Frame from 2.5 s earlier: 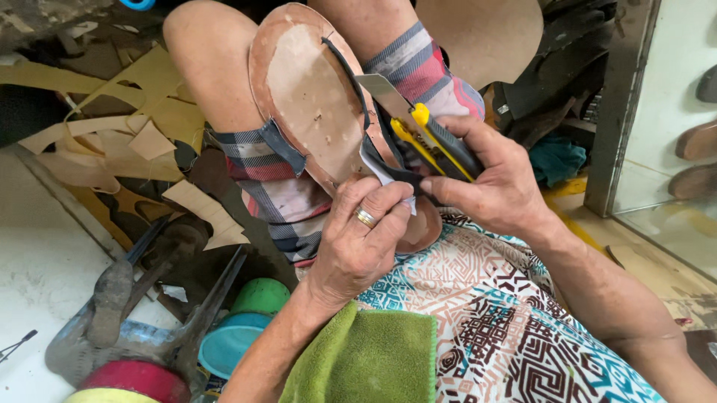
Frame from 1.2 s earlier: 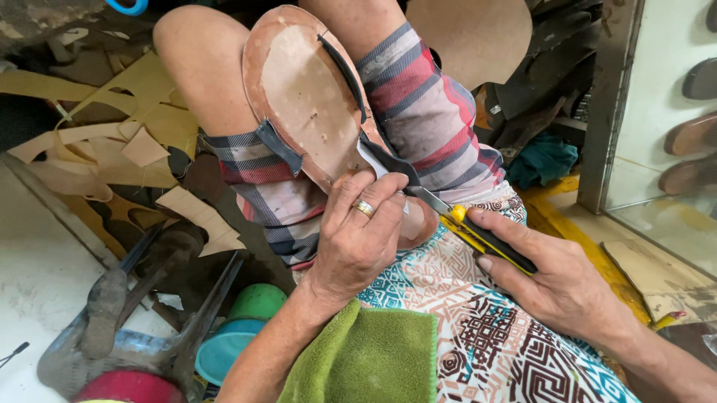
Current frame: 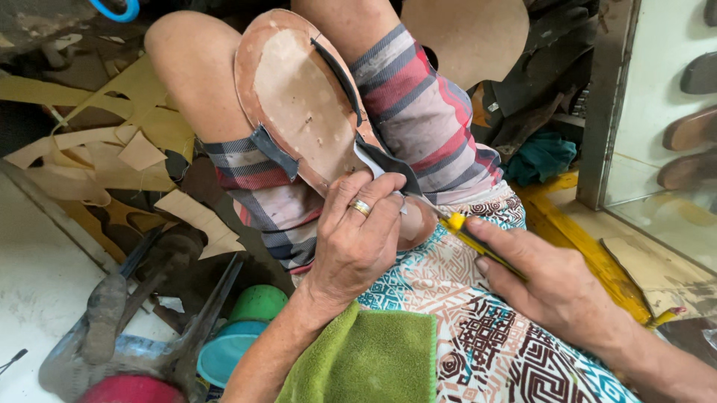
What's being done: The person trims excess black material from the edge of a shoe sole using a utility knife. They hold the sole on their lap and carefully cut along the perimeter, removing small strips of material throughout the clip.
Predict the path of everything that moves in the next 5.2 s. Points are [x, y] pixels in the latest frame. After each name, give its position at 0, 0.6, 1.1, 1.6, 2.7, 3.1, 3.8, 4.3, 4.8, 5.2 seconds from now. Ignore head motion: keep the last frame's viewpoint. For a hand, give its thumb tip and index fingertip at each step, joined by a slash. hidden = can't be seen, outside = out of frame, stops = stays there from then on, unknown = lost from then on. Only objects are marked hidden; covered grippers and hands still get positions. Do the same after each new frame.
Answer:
brown sandal sole with black straps: [325, 128] [323, 135] [324, 138] [319, 138] [315, 141] [316, 141] [320, 144] [314, 144] stops
yellow and black utility knife: [468, 233] [413, 136] [412, 118] [402, 119] [374, 139] [380, 133] [413, 119] [389, 132] [404, 118] [391, 111]
white lining scrap: [373, 166] [368, 179] [372, 183] [375, 214] [359, 190] [360, 193] [368, 203] [361, 197] [368, 196] [363, 202]
left hand: [394, 198]/[398, 203] [391, 214]/[394, 211] [376, 223]/[386, 226] [397, 229]/[372, 202] [376, 195]/[353, 206] [370, 194]/[349, 217] [360, 193]/[342, 223] [384, 200]/[351, 203] [366, 198]/[349, 210] [365, 178]/[336, 177]
right hand: [485, 272]/[472, 223] [408, 190]/[419, 125] [412, 173]/[426, 113] [403, 200]/[404, 110] [387, 204]/[380, 125] [393, 190]/[388, 125] [404, 185]/[409, 129] [394, 187]/[386, 115] [404, 181]/[402, 114] [393, 183]/[396, 104]

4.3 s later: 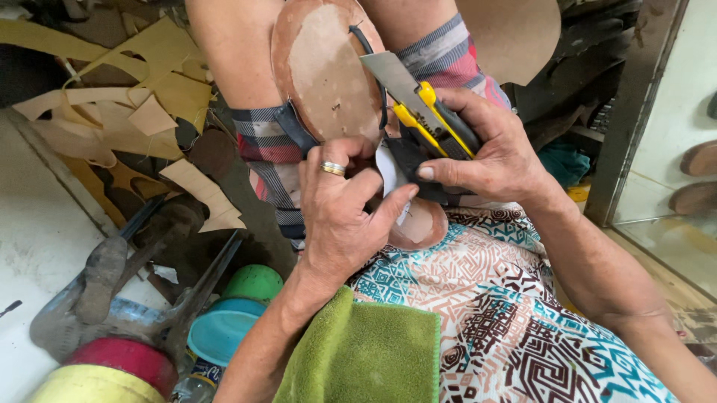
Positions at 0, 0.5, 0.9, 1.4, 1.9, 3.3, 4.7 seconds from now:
yellow and black utility knife: [426, 115] [443, 103] [431, 94] [422, 85] [448, 95] [444, 193] [440, 184]
white lining scrap: [391, 179] [399, 178] [393, 184] [399, 190] stops
left hand: [415, 184]/[379, 184] [398, 180]/[377, 191] [398, 159]/[370, 155] [390, 149]/[369, 162] [389, 148]/[366, 158] [389, 149]/[389, 111] [389, 148]/[385, 136]
right hand: [424, 173]/[425, 97] [435, 168]/[439, 99] [423, 169]/[436, 88] [412, 154]/[432, 78] [434, 164]/[461, 89] [459, 237]/[454, 176] [457, 229]/[454, 172]

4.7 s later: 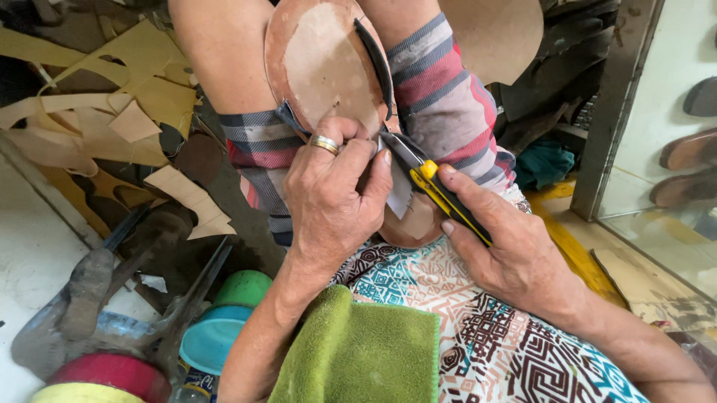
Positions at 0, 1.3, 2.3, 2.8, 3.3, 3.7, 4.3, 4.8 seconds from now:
yellow and black utility knife: [435, 186] [435, 187] [429, 184] [432, 184] [438, 190] [444, 191] [484, 114] [421, 68]
left hand: [383, 151]/[379, 139] [374, 155]/[363, 157] [378, 151]/[365, 157] [379, 152]/[365, 155] [378, 153]/[366, 154] [379, 154]/[368, 153] [380, 156]/[367, 159] [380, 158]/[374, 145]
right hand: [453, 230]/[448, 174] [452, 233]/[448, 176] [446, 225]/[441, 171] [452, 227]/[443, 171] [460, 233]/[447, 179] [467, 233]/[455, 176] [481, 165]/[506, 93] [421, 116]/[448, 47]

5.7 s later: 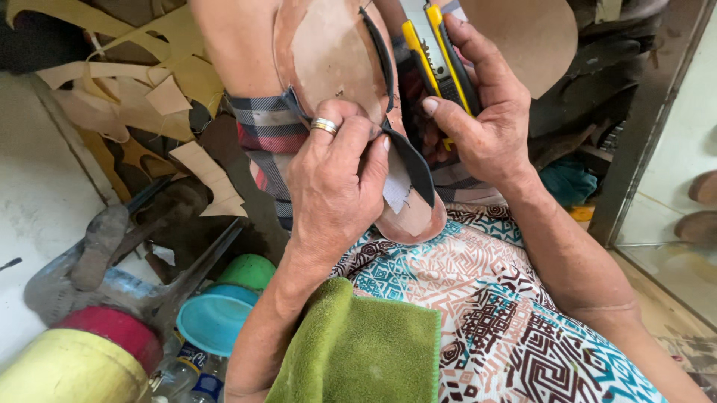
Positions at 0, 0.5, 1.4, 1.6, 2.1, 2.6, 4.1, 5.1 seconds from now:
yellow and black utility knife: [430, 47] [426, 47] [427, 83] [454, 141] [434, 173] [433, 175] [445, 192] [462, 217]
white lining scrap: [397, 185] [387, 188] [386, 177] [390, 176] [397, 173] [399, 176] [398, 174] [345, 160]
left hand: [382, 139]/[370, 139] [366, 143]/[354, 147] [364, 143]/[350, 150] [366, 145]/[353, 150] [375, 143]/[368, 144] [376, 145]/[371, 145] [371, 149]/[369, 151] [306, 138]/[315, 136]
right hand: [428, 98]/[454, 23] [423, 99]/[450, 20] [417, 139]/[455, 63] [447, 196]/[478, 118] [447, 219]/[446, 161] [447, 219]/[440, 164] [466, 242]/[454, 187] [482, 266]/[474, 213]

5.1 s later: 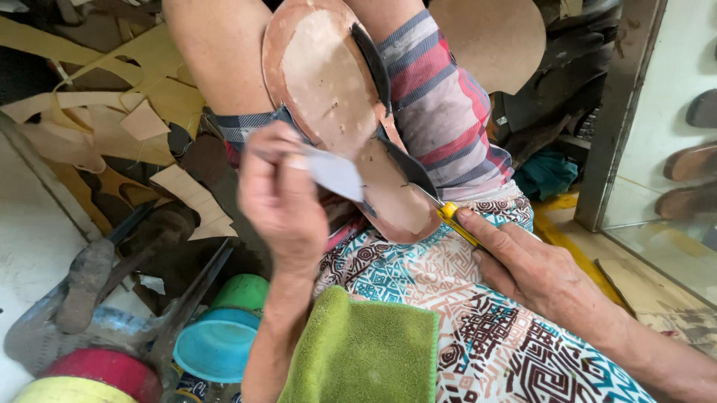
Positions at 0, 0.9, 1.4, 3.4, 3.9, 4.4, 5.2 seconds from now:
brown sandal sole with black straps: [347, 121] [341, 129] [342, 125] [334, 122] [336, 123] [333, 125] [337, 131]
yellow and black utility knife: [454, 218] [427, 91] [419, 84] hidden hidden outside [423, 183]
left hand: [292, 155]/[301, 152] [370, 190]/[329, 205] [316, 204]/[325, 201] [307, 140]/[334, 106] [327, 205]/[325, 175] [349, 145]/[339, 143] [348, 161]/[342, 167]
right hand: [478, 265]/[466, 213] [394, 172]/[454, 68] [395, 163]/[443, 60] unknown

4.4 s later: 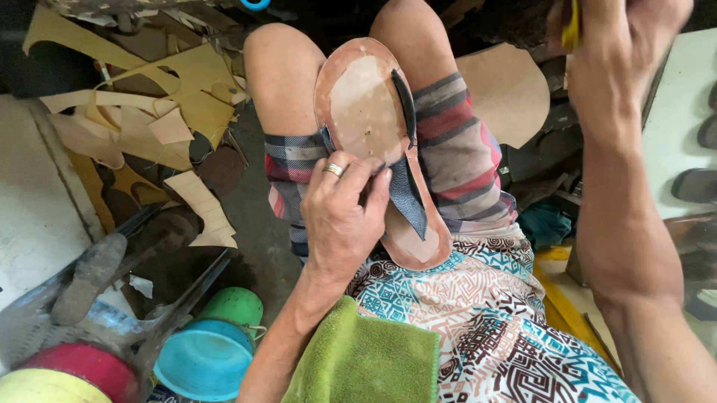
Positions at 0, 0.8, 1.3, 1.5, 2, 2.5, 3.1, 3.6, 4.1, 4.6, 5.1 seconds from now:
yellow and black utility knife: [571, 25] [446, 211] [440, 210] [435, 206] [424, 200] [426, 208] [424, 207] [426, 210] [440, 220] [434, 217] [441, 223]
left hand: [389, 169]/[381, 167] [385, 183]/[380, 187] [384, 183]/[378, 189] [385, 184]/[379, 189] [384, 183]/[377, 191] [382, 187]/[377, 194] [384, 186]/[376, 193] [383, 185]/[376, 194] [383, 188]/[376, 195] [384, 191]/[378, 199] [387, 195]/[378, 204]
right hand: outside/[578, 38] [460, 246]/[463, 199] [454, 244]/[454, 201] [448, 241]/[450, 197] [441, 234]/[439, 193] [445, 243]/[444, 203] [442, 239]/[439, 201] [445, 242]/[442, 204] [457, 252]/[452, 210] [454, 252]/[447, 208] [463, 257]/[452, 214]

